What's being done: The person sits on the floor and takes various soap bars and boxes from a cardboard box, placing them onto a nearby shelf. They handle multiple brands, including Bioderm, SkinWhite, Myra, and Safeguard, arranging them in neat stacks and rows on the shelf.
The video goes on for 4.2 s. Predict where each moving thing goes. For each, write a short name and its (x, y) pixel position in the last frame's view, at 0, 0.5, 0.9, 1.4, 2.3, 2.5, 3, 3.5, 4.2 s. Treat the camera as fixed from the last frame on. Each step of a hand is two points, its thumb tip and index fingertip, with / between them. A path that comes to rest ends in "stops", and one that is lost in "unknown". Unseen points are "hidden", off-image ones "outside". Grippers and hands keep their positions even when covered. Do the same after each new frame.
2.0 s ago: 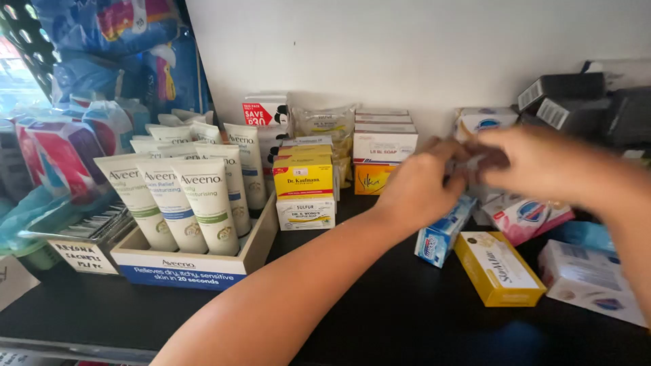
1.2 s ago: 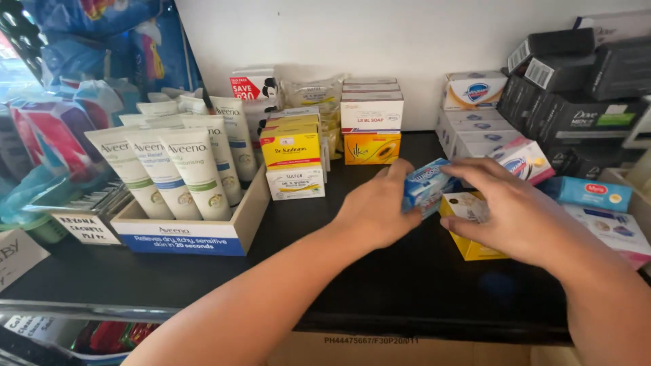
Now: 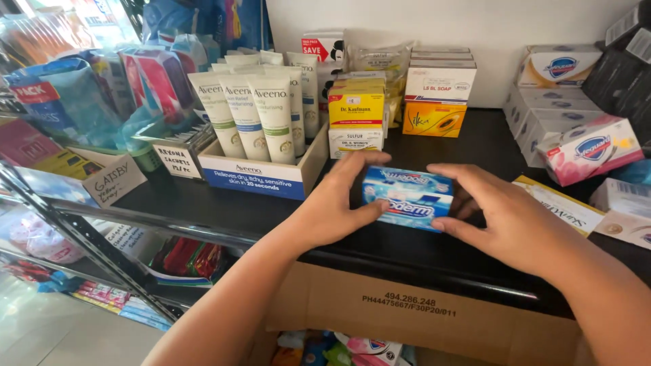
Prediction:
blue Bioderm soap box: (407, 199) (409, 199) (414, 200) (417, 199) (417, 195) (417, 195) (417, 195) (405, 189) (395, 181)
yellow and white SkinWhite soap box: (559, 206) (551, 218) (548, 224) (540, 224) (507, 216) (491, 234) (427, 226) (424, 216) (408, 211)
left hand: (385, 206)/(385, 158) (437, 263)/(469, 233) (442, 267)/(478, 237) (445, 266)/(475, 240) (476, 287)/(456, 208) (444, 262)/(441, 214) (390, 233)/(380, 187) (392, 230)/(379, 158) (399, 231)/(401, 174)
right hand: (433, 227)/(431, 173) (556, 230)/(570, 174) (549, 249)/(551, 182) (530, 250)/(526, 181) (483, 236)/(541, 188) (473, 263)/(521, 214) (441, 244)/(464, 201) (431, 231)/(457, 192) (434, 236)/(431, 184)

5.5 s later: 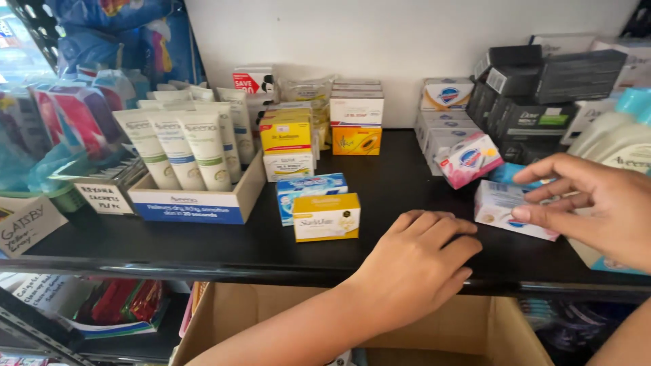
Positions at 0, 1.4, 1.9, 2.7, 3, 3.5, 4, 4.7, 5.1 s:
teal Myra soap box: (512, 174) (527, 172) (512, 147) (396, 197) (402, 199) (403, 192) (391, 178) (392, 185) (393, 204)
left hand: (465, 276)/(474, 249) (498, 222)/(480, 174) (496, 187)/(462, 139) (377, 219)/(357, 190) (362, 222)/(358, 186) (376, 225)/(362, 173) (377, 211)/(348, 146) (359, 211)/(351, 176) (380, 227)/(377, 194)
right hand: (516, 214)/(521, 186) (522, 190)/(529, 166) (529, 164)/(534, 131) (431, 220)/(415, 183) (434, 225)/(414, 178) (434, 208)/(420, 160) (419, 214)/(427, 142) (413, 204)/(409, 146) (397, 220)/(382, 163)

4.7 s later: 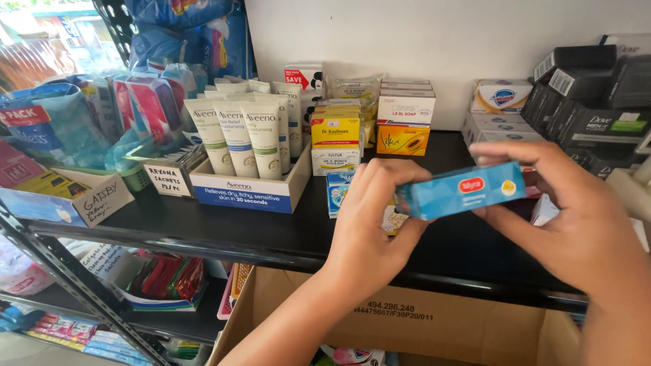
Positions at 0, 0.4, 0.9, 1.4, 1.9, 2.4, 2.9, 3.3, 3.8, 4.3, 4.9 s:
teal Myra soap box: (463, 190) (462, 211) (470, 214) (453, 177) (441, 151) (420, 54) (407, 58) (407, 74) (410, 71) (405, 68) (401, 72)
left hand: (423, 215)/(422, 178) (449, 235)/(454, 199) (450, 240)/(455, 209) (420, 199)/(399, 160) (405, 163)/(393, 129) (384, 71)/(381, 41) (389, 70)/(379, 52) (387, 81)/(381, 67) (390, 77)/(386, 63) (392, 77)/(380, 60) (387, 98)/(389, 72)
right hand: (480, 213)/(483, 150) (458, 228)/(448, 167) (460, 221)/(448, 167) (466, 204)/(487, 167) (459, 173)/(478, 139) (437, 62)/(465, 47) (425, 66)/(434, 65) (429, 87)/(433, 73) (430, 89)/(433, 67) (424, 78)/(423, 60) (422, 107)/(419, 79)

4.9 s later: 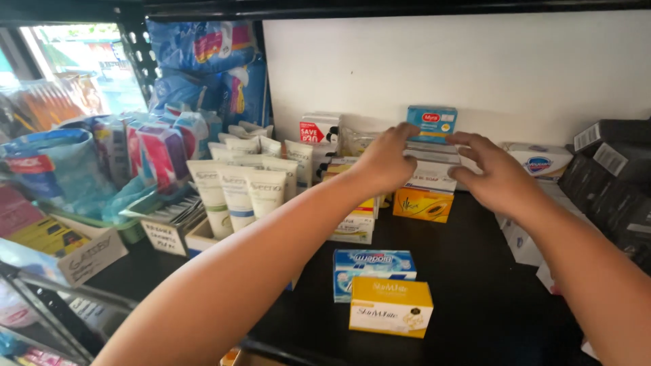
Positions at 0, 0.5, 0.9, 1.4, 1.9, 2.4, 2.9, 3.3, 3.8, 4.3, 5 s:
blue Bioderm soap box: (372, 268) (372, 268) (372, 268) (372, 268) (363, 276) (359, 274) (364, 280) (371, 276) (356, 285) (367, 331) outside
yellow and white SkinWhite soap box: (390, 307) (390, 307) (390, 307) (385, 310) (379, 308) (375, 307) (379, 314) (389, 305) (381, 310) (395, 355) outside
left hand: (411, 158)/(414, 129) (398, 266)/(412, 220) (385, 337)/(394, 281) (352, 327)/(325, 265) (340, 327)/(324, 273) (344, 336)/(327, 272) (357, 339)/(317, 263) (356, 334)/(322, 248) (356, 359)/(324, 276) outside/(328, 315) outside
right hand: (452, 173)/(449, 140) (444, 268)/(440, 221) (426, 331)/(416, 270) (408, 323)/(422, 262) (397, 323)/(405, 273) (396, 325)/(401, 275) (391, 337)/(411, 276) (397, 331)/(422, 280) (393, 340)/(415, 277) outside/(400, 280) outside

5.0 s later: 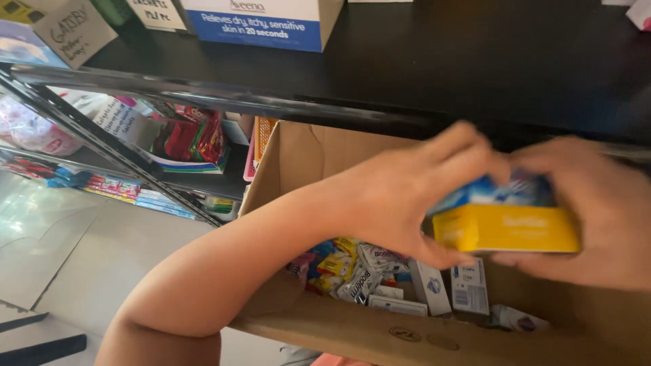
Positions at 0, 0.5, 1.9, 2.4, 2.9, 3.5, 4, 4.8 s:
blue Bioderm soap box: (493, 193) (513, 177) outside stops
yellow and white SkinWhite soap box: (506, 229) (517, 221) (459, 20) (490, 29) (488, 50) (493, 26) outside outside
left hand: (462, 263)/(503, 179) (458, 247)/(503, 158) (405, 60)/outside (425, 78)/(416, 15) (420, 83)/(420, 17) (416, 76)/(409, 28) (432, 42)/outside outside
right hand: (515, 260)/(517, 168) (515, 245)/(524, 141) (458, 67)/(489, 9) (485, 75)/(506, 15) (500, 78)/(510, 19) (501, 55)/outside (516, 44)/outside outside

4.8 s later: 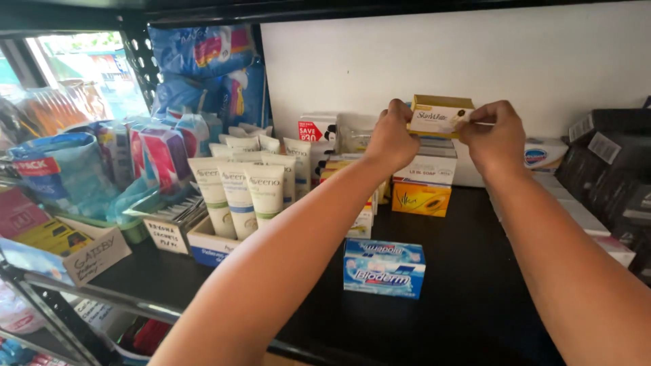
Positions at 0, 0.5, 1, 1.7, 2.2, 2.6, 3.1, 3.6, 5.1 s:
yellow and white SkinWhite soap box: (440, 116) (429, 124) (426, 130) (433, 134) stops
left hand: (412, 137)/(406, 113) (408, 139)/(399, 120) (397, 140)/(400, 128) (327, 200)/(341, 165) (327, 221)/(342, 164) (335, 206)/(346, 160) (329, 213)/(343, 162) (334, 206)/(341, 174) outside
right hand: (459, 126)/(475, 119) (446, 138)/(452, 126) (443, 139)/(444, 127) (371, 200)/(375, 165) (373, 205)/(393, 175) (375, 231)/(393, 192) (375, 232)/(388, 199) (382, 236)/(392, 203) outside

